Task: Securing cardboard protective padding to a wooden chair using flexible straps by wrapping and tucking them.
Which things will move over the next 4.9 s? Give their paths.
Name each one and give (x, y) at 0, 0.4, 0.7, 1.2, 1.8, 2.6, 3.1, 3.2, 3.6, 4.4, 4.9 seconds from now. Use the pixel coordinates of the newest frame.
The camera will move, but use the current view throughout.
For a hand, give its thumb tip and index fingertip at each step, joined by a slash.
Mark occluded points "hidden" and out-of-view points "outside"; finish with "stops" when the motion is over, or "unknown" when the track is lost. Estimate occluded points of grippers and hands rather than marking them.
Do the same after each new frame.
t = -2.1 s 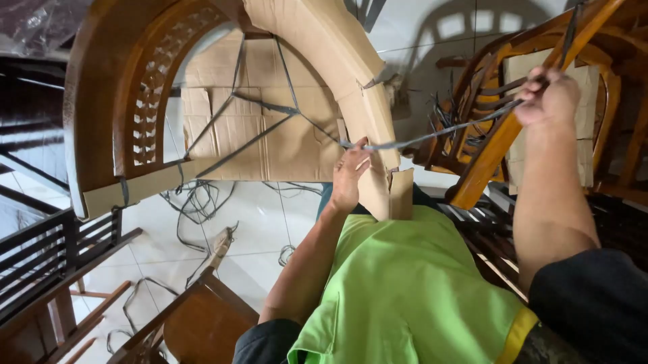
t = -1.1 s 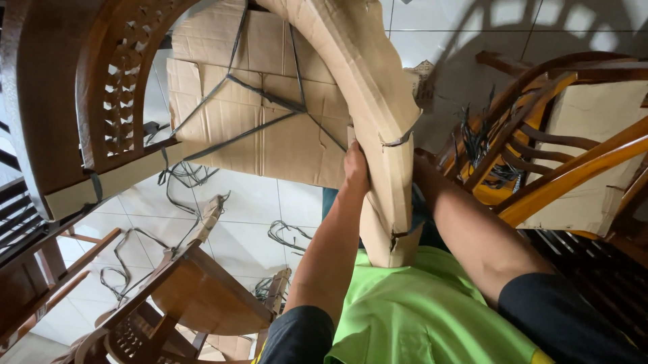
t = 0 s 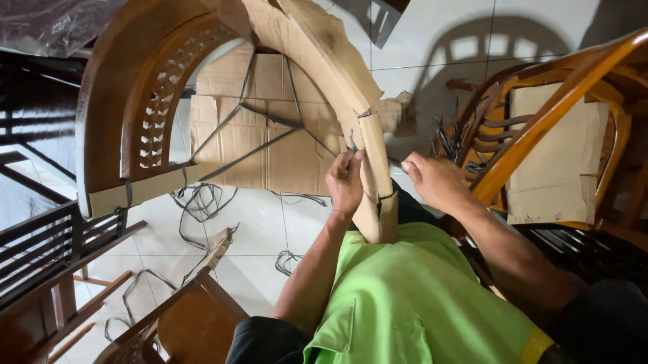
dark gray strap: (395, 162) (373, 169) (372, 168) (379, 166) (373, 159) (370, 155) (367, 156) (369, 156) (377, 161) (374, 172) (378, 165)
left hand: (358, 155)/(359, 161) (371, 169)/(379, 171) (379, 173)/(379, 181) (375, 164)/(377, 165) (377, 163)/(381, 165) (377, 158)/(377, 167) (372, 158)/(375, 167) (375, 158)/(376, 171) (374, 153)/(377, 157) (369, 161)/(364, 157) (372, 171)/(367, 176)
right hand: (408, 167)/(408, 172) (382, 178)/(390, 181) (379, 172)/(383, 165) (391, 168)/(390, 175) (387, 165)/(387, 165) (380, 172)/(384, 152) (376, 178)/(372, 151) (378, 175)/(372, 149) (378, 168)/(378, 155) (384, 175)/(382, 177) (378, 168)/(378, 171)

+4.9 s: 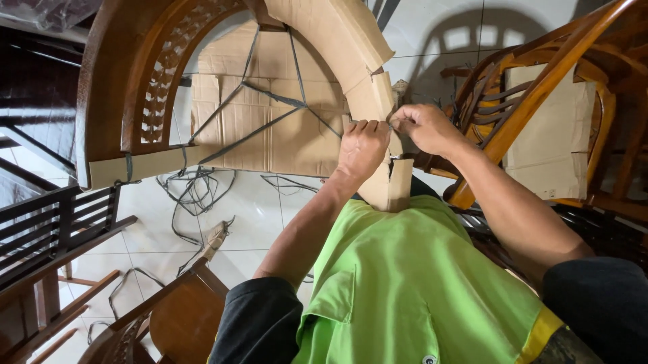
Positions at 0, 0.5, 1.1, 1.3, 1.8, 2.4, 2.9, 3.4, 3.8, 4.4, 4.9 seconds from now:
left hand: (385, 131)/(379, 136) (375, 137)/(374, 139) (385, 123)/(391, 127) (387, 121)/(392, 127) (384, 138)/(392, 128) (396, 124)/(400, 122) (392, 122)/(395, 121) (389, 121)/(393, 120) (391, 121)/(394, 117) (386, 134)/(380, 99) (385, 130)/(386, 98)
right hand: (393, 124)/(392, 128) (403, 117)/(407, 118) (421, 141)/(424, 145) (410, 142)/(413, 145) (393, 135)/(397, 138) (401, 114)/(399, 119) (396, 118)/(391, 119) (400, 124)/(397, 127) (395, 125)/(391, 115) (398, 120)/(395, 118) (395, 126)/(394, 123)

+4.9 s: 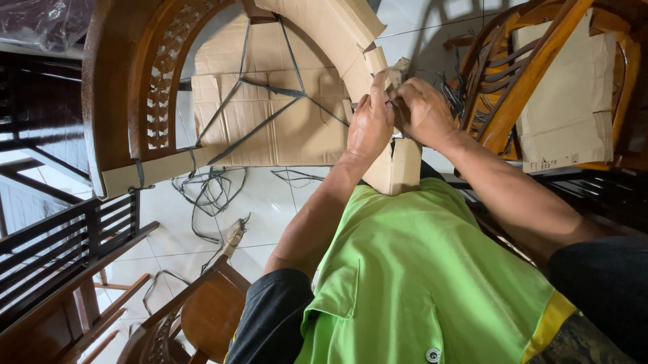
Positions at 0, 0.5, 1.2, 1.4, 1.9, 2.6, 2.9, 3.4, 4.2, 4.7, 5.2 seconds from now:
dark gray strap: hidden hidden hidden hidden hidden (500, 139) (510, 143) (551, 122) (394, 108) (439, 83) (450, 92)
left hand: (386, 108)/(383, 74) (396, 110)/(391, 100) (378, 112)/(377, 106) (365, 156)/(366, 144) (424, 159)/(393, 152) (424, 156)/(412, 161) (429, 151)/(426, 154) (424, 151)/(416, 151) (387, 116)/(397, 108) (396, 146)/(406, 146) (413, 160)/(410, 149)
right hand: (396, 103)/(394, 99) (397, 98)/(399, 106) (405, 93)/(408, 92) (407, 145)/(424, 124) (391, 174)/(401, 149) (506, 147)/(498, 148) (490, 146)/(487, 155) (601, 104)/(604, 100) (405, 166)/(391, 167) (411, 111)/(394, 105) (431, 109)/(412, 113)

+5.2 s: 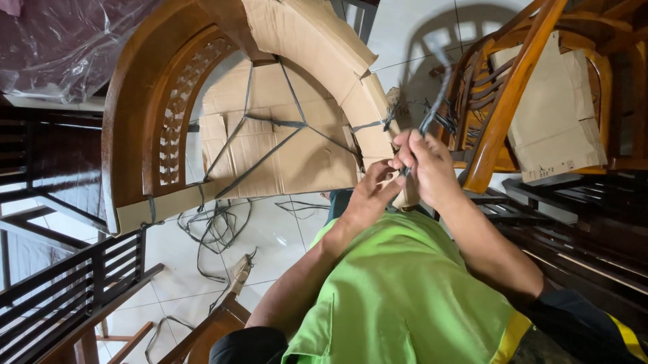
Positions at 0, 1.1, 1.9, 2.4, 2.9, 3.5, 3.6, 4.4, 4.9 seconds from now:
dark gray strap: (429, 116) (446, 161) (364, 164) (361, 166) (357, 176) (350, 175) (345, 182) (383, 184) (381, 177)
left hand: (403, 180)/(400, 171) (367, 180)/(368, 195) (370, 166)/(370, 166) (360, 162)/(366, 164) (348, 177)/(354, 177) (345, 180)/(348, 185) (333, 184)/(338, 183) (391, 171)/(391, 171) (388, 169)/(390, 183)
right hand: (414, 133)/(397, 138) (394, 178)/(399, 160) (404, 155)/(404, 160) (404, 155)/(403, 167) (403, 166)/(403, 164) (386, 184)/(414, 184) (385, 188)/(418, 171) (404, 185)/(396, 180) (395, 179)/(400, 178)

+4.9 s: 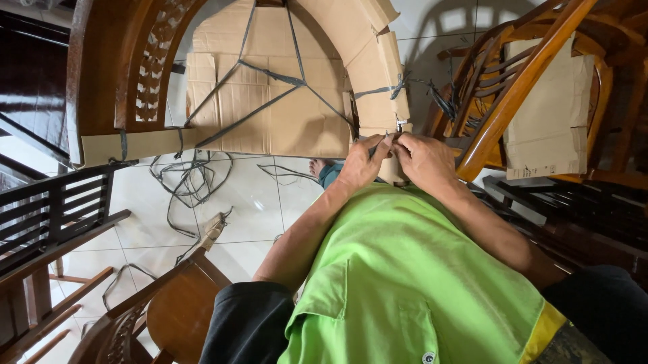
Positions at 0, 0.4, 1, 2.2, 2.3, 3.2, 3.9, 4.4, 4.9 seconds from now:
dark gray strap: (383, 145) (387, 146) (389, 131) (385, 153) (376, 153) (424, 158) (401, 144) (394, 135) (400, 133)
left hand: (392, 137)/(390, 152) (395, 144)/(392, 152) (395, 132)/(394, 142) (387, 154)/(386, 155) (389, 155)/(386, 154) (406, 150)/(408, 156) (408, 153)/(409, 149) (402, 145)/(397, 140) (397, 154)/(393, 125)
right hand: (396, 149)/(401, 149) (395, 139)/(394, 136) (401, 153)/(401, 142) (400, 167)/(406, 170) (383, 167)/(390, 170) (456, 164)/(452, 171) (412, 152)/(410, 143) (408, 145)/(410, 148) (403, 143)/(406, 140)

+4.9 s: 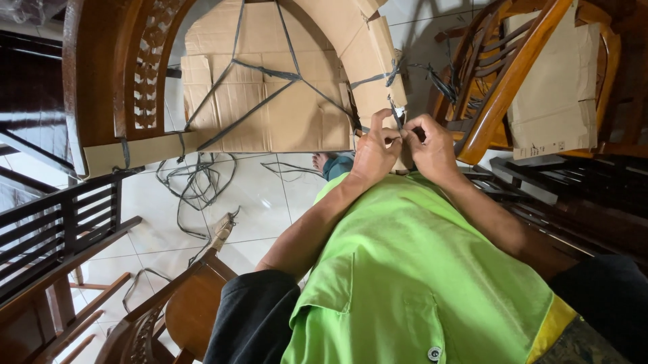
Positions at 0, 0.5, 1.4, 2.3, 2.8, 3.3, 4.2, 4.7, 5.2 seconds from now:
dark gray strap: (398, 121) (397, 129) (396, 132) (391, 139) (379, 150) stops
flat folded cardboard sheet: (553, 86) (553, 86) (553, 86) (553, 86) (553, 86) (545, 97) (589, 80) (479, 75) (275, 65)
left hand: (396, 144)/(390, 114) (396, 143)/(391, 111) (401, 146)/(396, 136) (386, 145)/(383, 149) (390, 136)/(384, 121) (417, 89)/(415, 91) (408, 104)/(409, 118) (354, 92)/(333, 82) (1, 197)/(63, 139)
right hand: (402, 131)/(404, 128) (404, 138)/(404, 133) (403, 136)/(403, 141) (403, 130)/(408, 131) (457, 110)/(457, 120) (523, 147)/(526, 153) (627, 111)/(639, 117) unknown

